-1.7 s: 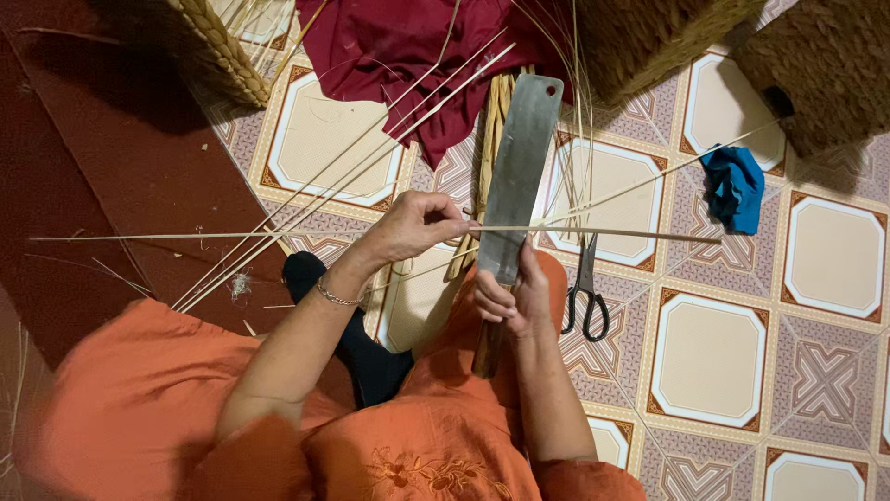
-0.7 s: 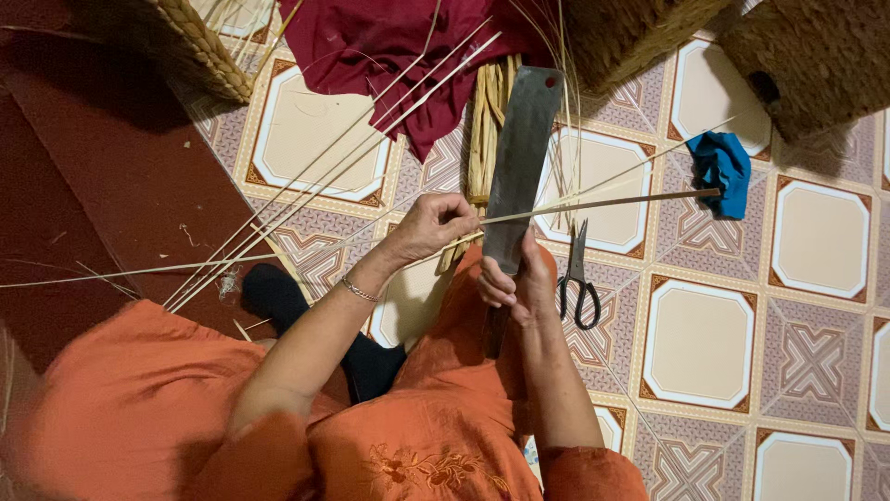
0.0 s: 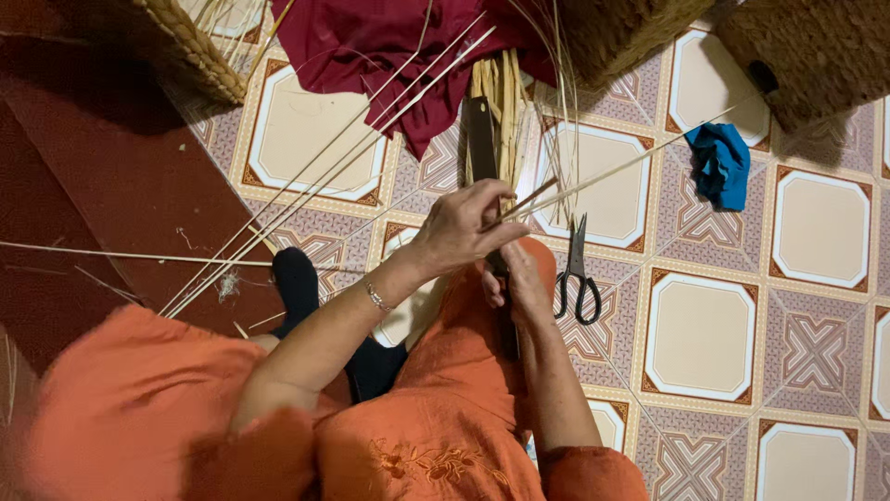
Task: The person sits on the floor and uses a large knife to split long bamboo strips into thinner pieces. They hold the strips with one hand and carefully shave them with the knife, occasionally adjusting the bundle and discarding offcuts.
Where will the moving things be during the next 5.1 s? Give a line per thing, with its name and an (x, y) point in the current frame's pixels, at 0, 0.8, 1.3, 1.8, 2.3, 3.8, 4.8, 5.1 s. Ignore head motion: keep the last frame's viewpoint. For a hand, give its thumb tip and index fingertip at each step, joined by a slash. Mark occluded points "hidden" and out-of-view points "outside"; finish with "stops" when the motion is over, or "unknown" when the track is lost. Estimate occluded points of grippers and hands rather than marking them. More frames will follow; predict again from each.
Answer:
large steel knife: (487, 174) (552, 176) (587, 182) (594, 191) (494, 190) (459, 186) (439, 185) (482, 168)
long split bamboo strip: (494, 223) (442, 173) (439, 187) (414, 204) (378, 191) (378, 186) (410, 154) (415, 188)
left hand: (523, 228)/(512, 199) (322, 130)/(344, 143) (270, 138)/(292, 149) (187, 163)/(212, 170) (181, 132)/(213, 138) (358, 175)/(367, 179) (421, 167)/(422, 165) (429, 184)/(425, 181)
right hand: (508, 234)/(487, 243) (570, 191)/(522, 201) (604, 197)/(559, 205) (613, 201)/(574, 204) (503, 208)/(471, 232) (477, 191)/(456, 222) (459, 198)/(437, 225) (500, 187)/(453, 184)

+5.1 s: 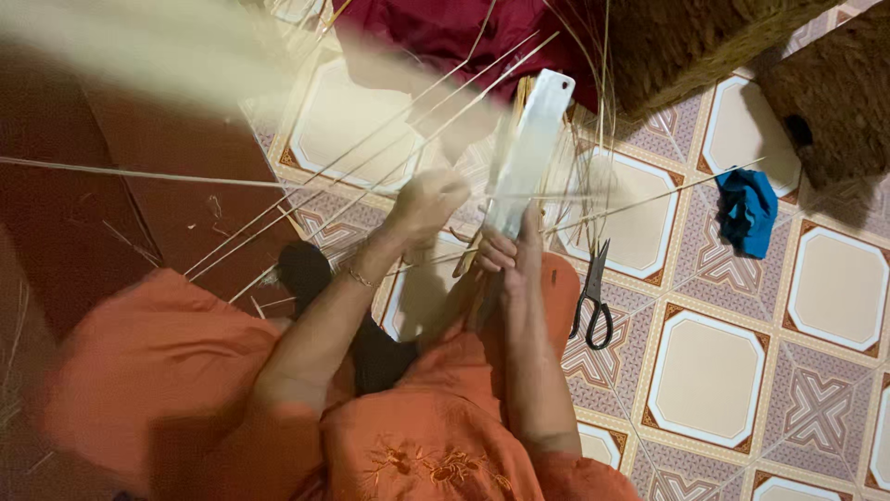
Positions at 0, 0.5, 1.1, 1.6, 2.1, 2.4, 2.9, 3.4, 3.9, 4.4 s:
large steel knife: (520, 181) (506, 194) (518, 185) (467, 206) (389, 165) (364, 180) (523, 191) (589, 187) (578, 183) (569, 179)
long split bamboo strip: (452, 192) (466, 198) (484, 203) (435, 319) (401, 328) (375, 323) (468, 296) (488, 256) (491, 247) (477, 235)
left hand: (467, 190)/(464, 187) (463, 190)/(458, 195) (469, 196)/(465, 196) (425, 295)/(418, 285) (363, 301)/(373, 284) (360, 292)/(364, 279) (415, 245)/(417, 243) (485, 258)/(483, 256) (486, 237)/(479, 234) (472, 217)/(469, 220)
right hand: (535, 202)/(489, 193) (521, 208)/(488, 222) (529, 212)/(491, 221) (534, 321)/(448, 346) (513, 310)/(443, 377) (498, 301)/(418, 360) (572, 289)/(476, 319) (596, 245)/(517, 242) (591, 219)/(531, 214) (585, 199)/(538, 197)

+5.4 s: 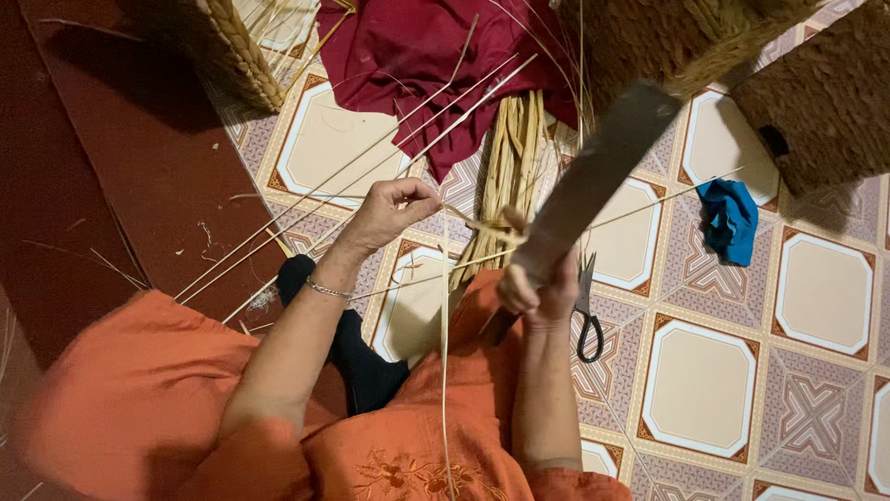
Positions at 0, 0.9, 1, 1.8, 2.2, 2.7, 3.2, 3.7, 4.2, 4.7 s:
large steel knife: (577, 202) (490, 193) (491, 193) (466, 205) (474, 208) (516, 200) (508, 195) (519, 201) (501, 201) (519, 202)
long split bamboo strip: (445, 212) (455, 221) (454, 219) (434, 241) (423, 229) (441, 197) (472, 219) (472, 227) (474, 229) (466, 230)
left hand: (437, 205)/(438, 207) (438, 221)/(439, 219) (438, 221)/(440, 220) (429, 223)/(429, 234) (422, 217)/(419, 232) (417, 203)/(421, 201) (456, 222)/(455, 218) (460, 229)/(460, 226) (461, 230)/(464, 227) (449, 231)/(454, 228)
right hand: (580, 252)/(508, 215) (512, 219)/(467, 241) (510, 216)/(469, 235) (486, 208)/(459, 235) (492, 207)/(460, 224) (533, 214)/(482, 203) (524, 228)/(469, 216) (534, 236)/(474, 228) (521, 242)/(463, 249) (532, 249)/(471, 229)

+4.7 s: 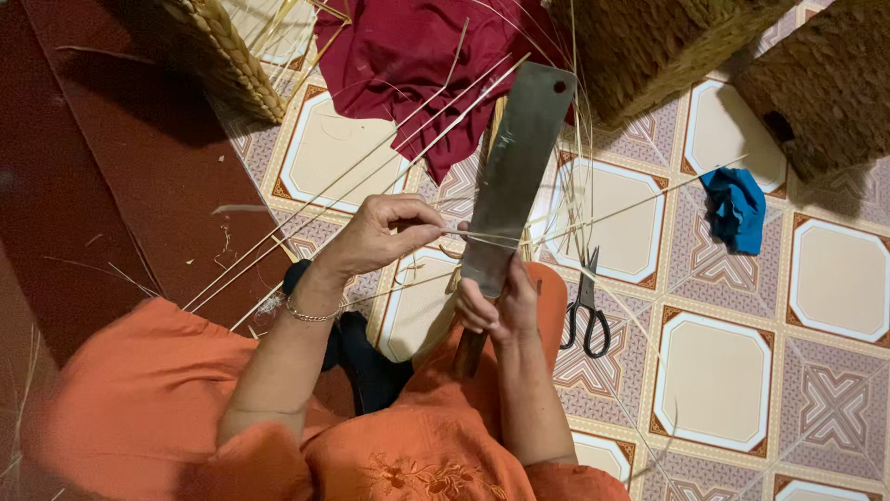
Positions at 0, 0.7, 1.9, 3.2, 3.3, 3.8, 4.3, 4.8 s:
large steel knife: (506, 202) (340, 279) (556, 274) (544, 210) (549, 208) (570, 207) (579, 215) (583, 217)
long split bamboo strip: (456, 232) (457, 388) (476, 344) (453, 262) (450, 254) (446, 232) (437, 222) (427, 220)
left hand: (439, 235)/(444, 231) (383, 368)/(380, 351) (444, 302)/(446, 300) (433, 229)/(427, 254) (430, 223)/(423, 249) (425, 233)/(429, 242) (413, 232)/(418, 230) (389, 213)/(392, 217)
right hand: (522, 248)/(461, 231) (464, 446)/(472, 440) (593, 350)/(494, 353) (563, 227)/(519, 215) (567, 221)/(523, 209) (591, 215)/(556, 217) (600, 223)/(564, 219) (605, 222)/(567, 218)

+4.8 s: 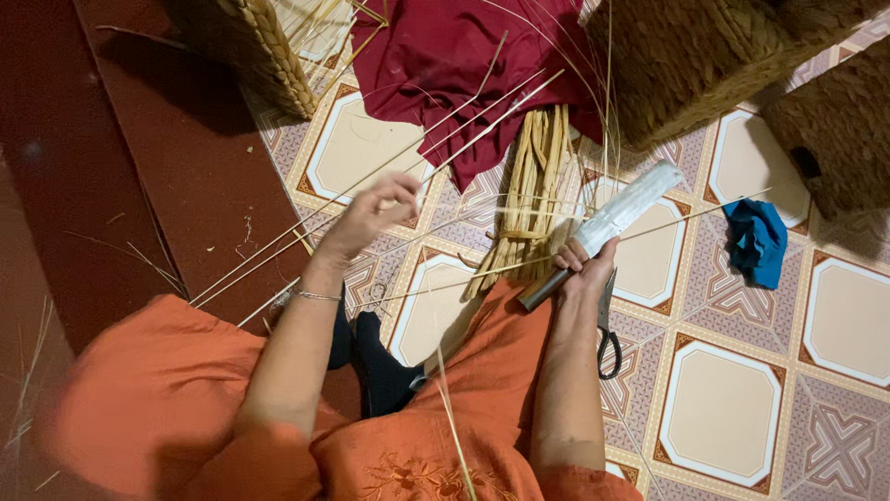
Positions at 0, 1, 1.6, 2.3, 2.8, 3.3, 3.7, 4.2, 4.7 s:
large steel knife: (602, 230) (565, 228) (574, 308) (542, 329) (570, 362) stops
long split bamboo strip: (445, 220) (464, 179) (550, 101) (622, 118) (537, 135) (460, 67) (280, 90) (481, 101) (441, 206)
left hand: (411, 209)/(414, 213) (440, 177)/(440, 181) (535, 89)/(543, 92) (474, 49)/(490, 69) (484, 110)/(491, 121) (205, 41)/(209, 34) (350, 117)/(344, 81) (476, 229)/(505, 172) (427, 217)/(434, 219)
right hand: (623, 237)/(585, 229) (578, 241)/(542, 240) (570, 339)/(576, 326) (540, 346)/(576, 336) (566, 220)/(640, 186) (640, 228)/(639, 229) (679, 281)/(674, 270) (562, 283)/(548, 269) (579, 258)/(598, 243)

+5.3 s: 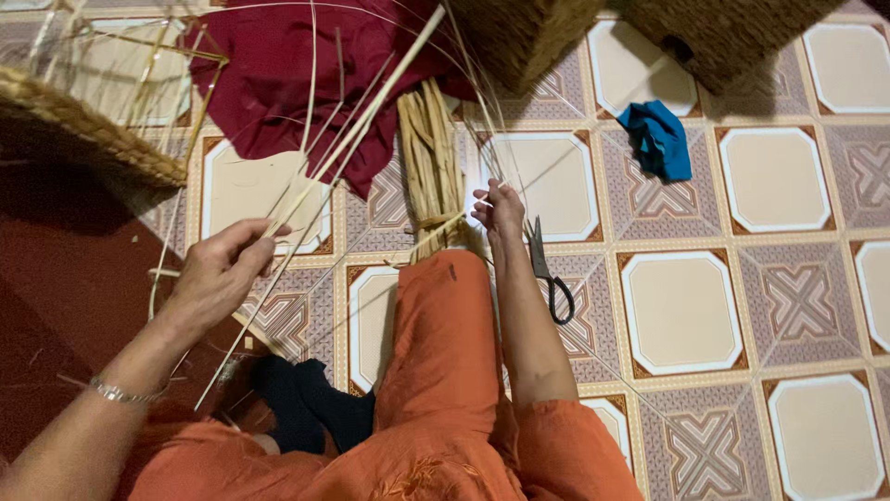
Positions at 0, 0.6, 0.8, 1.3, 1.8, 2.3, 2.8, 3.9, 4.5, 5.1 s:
long split bamboo strip: (292, 216) (328, 177) (348, 194) (366, 207) (336, 243) (340, 255) (341, 275) (336, 280) (344, 272) (346, 273)
thin bamboo strip: (473, 212) (393, 151) (424, 142) (411, 175) (360, 227) (361, 242) (356, 265) (353, 273) (359, 267) (362, 266)
bunch of thin bamboo strips: (309, 195) (309, 195) (309, 195) (309, 195) (309, 195) (309, 195) (309, 195) (264, 226) (284, 217) (315, 271)
left hand: (268, 246)/(281, 235) (320, 192)/(332, 191) (342, 210)/(352, 205) (350, 227)/(364, 221) (320, 250)/(334, 234) (318, 274)/(332, 250) (322, 298)/(335, 285) (300, 241)/(273, 209) (302, 217)/(303, 215) (295, 300)/(303, 300)
right hand: (493, 178)/(491, 178) (289, 286)/(285, 271) (268, 336)/(265, 323) (283, 332)/(283, 328) (411, 186)/(390, 162) (411, 188)/(392, 185) (380, 217)/(366, 217) (375, 229)/(368, 237) (372, 225)/(360, 230) (409, 207)/(398, 192)

